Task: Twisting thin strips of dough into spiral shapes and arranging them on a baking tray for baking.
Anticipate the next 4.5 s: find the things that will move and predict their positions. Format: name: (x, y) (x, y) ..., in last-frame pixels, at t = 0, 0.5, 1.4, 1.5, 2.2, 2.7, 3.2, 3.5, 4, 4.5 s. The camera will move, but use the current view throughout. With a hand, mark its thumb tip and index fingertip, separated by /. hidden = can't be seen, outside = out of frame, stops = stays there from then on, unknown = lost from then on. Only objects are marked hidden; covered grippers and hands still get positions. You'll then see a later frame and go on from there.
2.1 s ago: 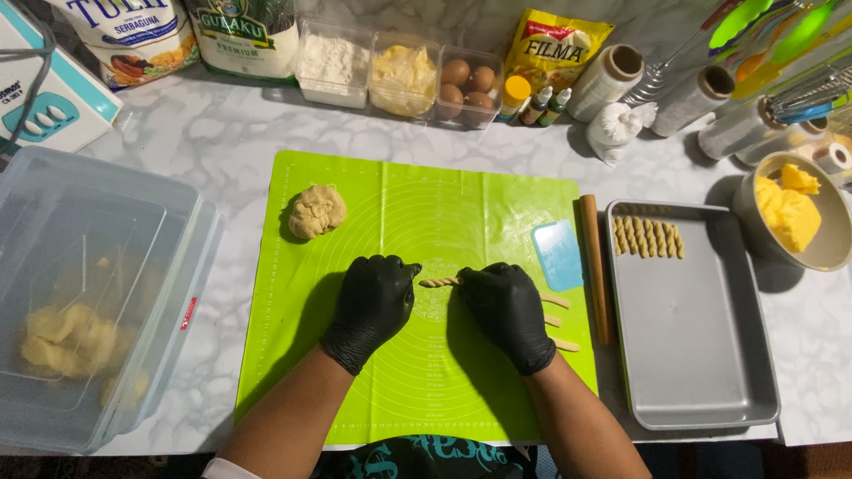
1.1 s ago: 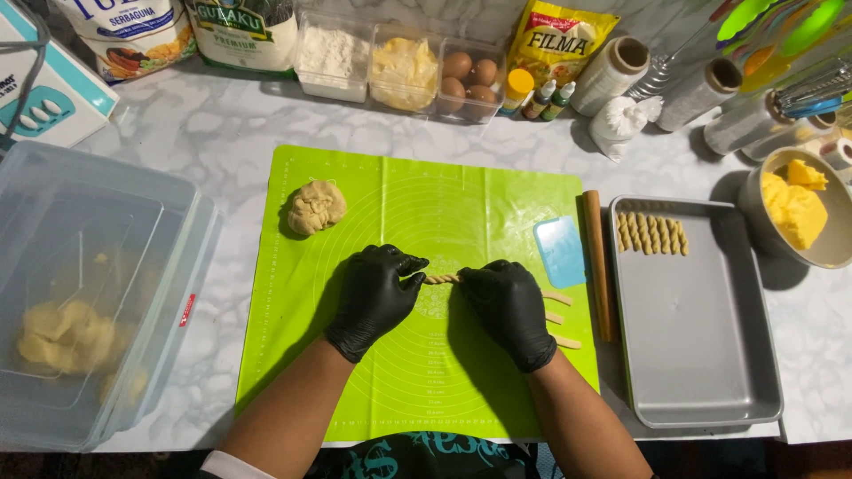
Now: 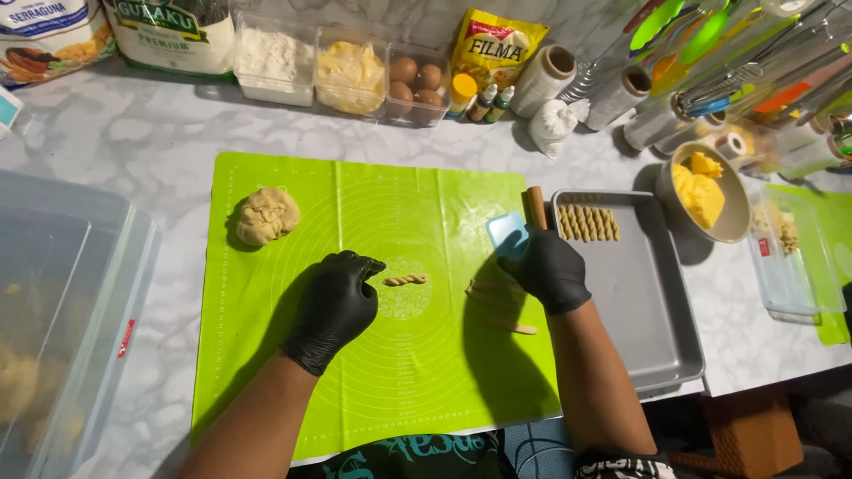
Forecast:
blue plastic dough scraper: (509, 236) (495, 247) (415, 312) (413, 315) (401, 298) (396, 293) (415, 289) (423, 293) (473, 276) (486, 240)
left hand: (362, 284)/(377, 273) (362, 288)/(377, 273) (357, 295)/(378, 270) (359, 294)/(379, 271) (363, 291)/(377, 265) (366, 286)/(377, 261) (350, 278)/(365, 250) (384, 272)/(389, 273) (313, 227)/(307, 232) (275, 213)/(236, 193)
right hand: (510, 244)/(522, 236) (471, 257)/(506, 227) (410, 321)/(433, 270) (420, 334)/(423, 277) (417, 323)/(413, 271) (415, 319)/(405, 260) (418, 301)/(434, 242) (428, 305)/(450, 246) (473, 289)/(510, 233) (486, 251)/(508, 199)

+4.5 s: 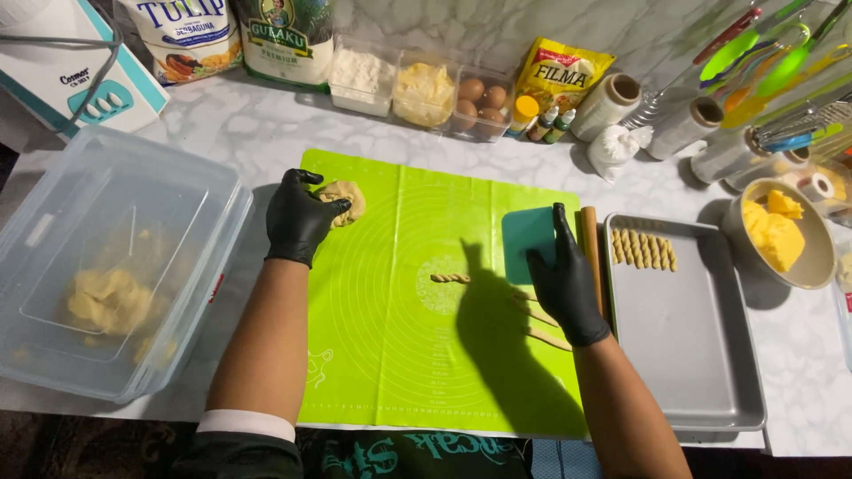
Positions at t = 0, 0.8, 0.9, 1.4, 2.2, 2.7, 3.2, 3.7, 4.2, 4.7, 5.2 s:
twisted dough piece: (450, 278) (438, 275) (439, 273) (616, 255) (680, 261) stops
blue plastic dough scraper: (531, 245) (515, 235) stops
left hand: (344, 201)/(316, 182) (415, 268)/(410, 232) (419, 268)/(414, 234) (433, 285)/(436, 250) stops
right hand: (531, 255)/(557, 208) (438, 279)/(436, 270) (439, 279)/(439, 272) (635, 246)/(614, 241) (683, 254)/(688, 254) (686, 253)/(686, 258) (688, 275)/(685, 259) (692, 271)/(686, 256) (686, 268)/(680, 254) stops

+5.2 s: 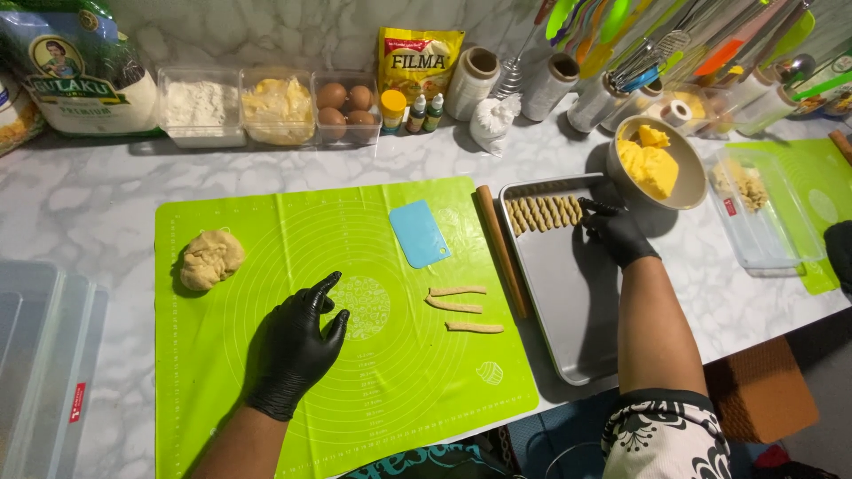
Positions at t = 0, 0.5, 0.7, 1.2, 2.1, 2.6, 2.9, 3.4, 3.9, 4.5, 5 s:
thin dough strip: (458, 289) (458, 289) (458, 289) (458, 289) (454, 287) (445, 284) (417, 284) (369, 299) (370, 307) (369, 307) (359, 304)
left hand: (342, 316)/(337, 276) (339, 320)/(338, 279) (339, 320)/(336, 283) (341, 324)/(338, 288) (339, 325)/(338, 291) (336, 324)/(336, 287) (338, 322)/(337, 284) (326, 319)/(338, 278) (328, 324)/(326, 296) (330, 313)/(323, 322) (324, 318)/(325, 313)
right hand: (584, 222)/(579, 203) (600, 224)/(596, 203) (487, 305)/(482, 288) (389, 385)/(380, 377) (467, 293)/(463, 289) (453, 278)/(437, 266) (417, 285)/(397, 276) (375, 298)/(359, 291) (407, 297)/(392, 286) (398, 307)/(397, 299) (395, 301)/(386, 294)

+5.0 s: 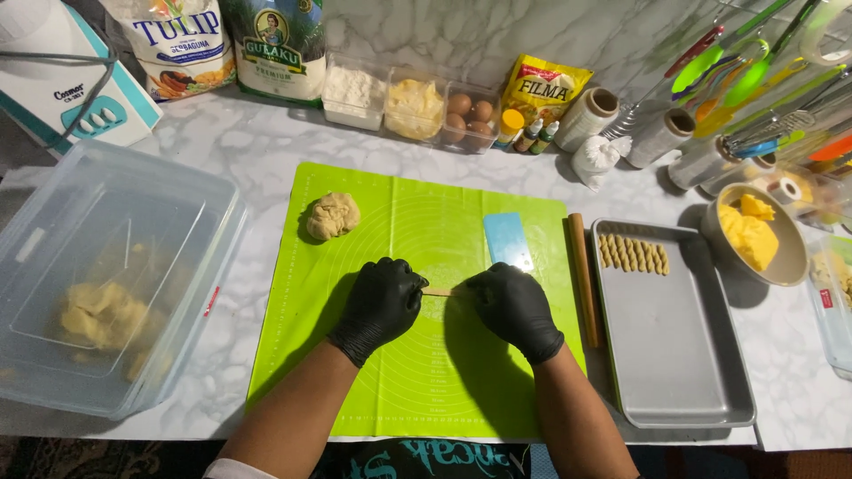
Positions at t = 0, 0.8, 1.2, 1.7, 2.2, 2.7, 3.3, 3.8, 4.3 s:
thin dough strip: (443, 291) (424, 288) (419, 288) (426, 290) (430, 291) (434, 291) (437, 294) stops
left hand: (415, 294)/(416, 289) (420, 288)/(409, 296) (414, 285)/(403, 295) (414, 281)/(398, 298) (413, 284)/(401, 298) (412, 287)/(403, 297) (412, 290)/(405, 293) (413, 292)/(407, 291) (414, 292)/(411, 287)
right hand: (478, 297)/(471, 288) (427, 293)/(426, 291) (422, 289)/(423, 293) (432, 289)/(428, 295) (437, 293)/(434, 295) (448, 293)/(442, 294) (455, 295)/(449, 292) (466, 296)/(462, 294) (471, 300)/(470, 296)

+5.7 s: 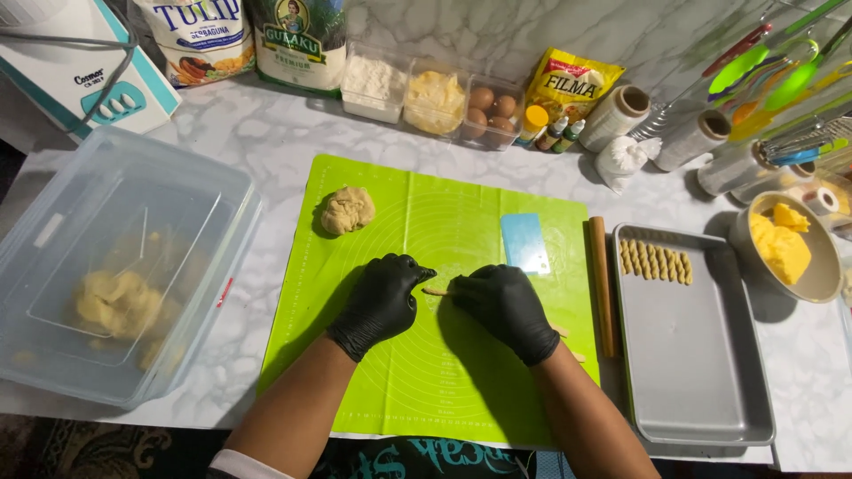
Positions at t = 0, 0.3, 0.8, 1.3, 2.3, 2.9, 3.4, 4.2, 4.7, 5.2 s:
thin dough strip: (443, 293) (430, 292) (440, 292) (446, 294) (457, 297) hidden hidden (457, 303) stops
left hand: (409, 293)/(425, 276) (404, 294)/(429, 272) (406, 289)/(425, 262) (448, 329)/(458, 277) (449, 329)/(454, 276) (448, 329)/(451, 277) (442, 338)/(449, 285) (447, 348)/(454, 295) (447, 358)/(445, 299) (441, 361)/(440, 302)
right hand: (451, 296)/(449, 291) (438, 300)/(439, 290) (448, 282)/(443, 270) (464, 329)/(472, 286) (460, 329)/(468, 285) (454, 329)/(458, 282) (451, 342)/(452, 294) (457, 351)/(463, 301) (454, 360)/(470, 307) (460, 365)/(477, 308)

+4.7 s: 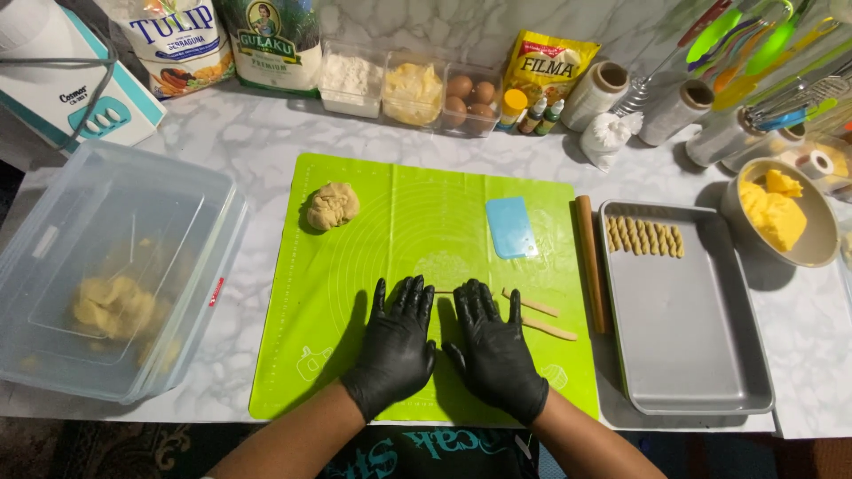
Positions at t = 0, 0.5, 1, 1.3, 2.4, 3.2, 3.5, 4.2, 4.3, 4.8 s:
left hand: (436, 342)/(431, 285) (430, 346)/(426, 289) (396, 294)/(399, 257) (400, 282)/(404, 274) (394, 299)/(398, 251) (389, 332)/(393, 287) (389, 324)/(395, 275) (387, 302)/(390, 286) (386, 293)/(389, 284) (387, 274)/(394, 255)
right hand: (444, 344)/(456, 291) (450, 349)/(464, 292) (506, 294)/(503, 265) (483, 281)/(487, 278) (472, 338)/(478, 298) (473, 316)/(486, 291) (476, 318)/(485, 289) (477, 286)/(480, 280) (477, 283)/(483, 283) (479, 310)/(478, 292)

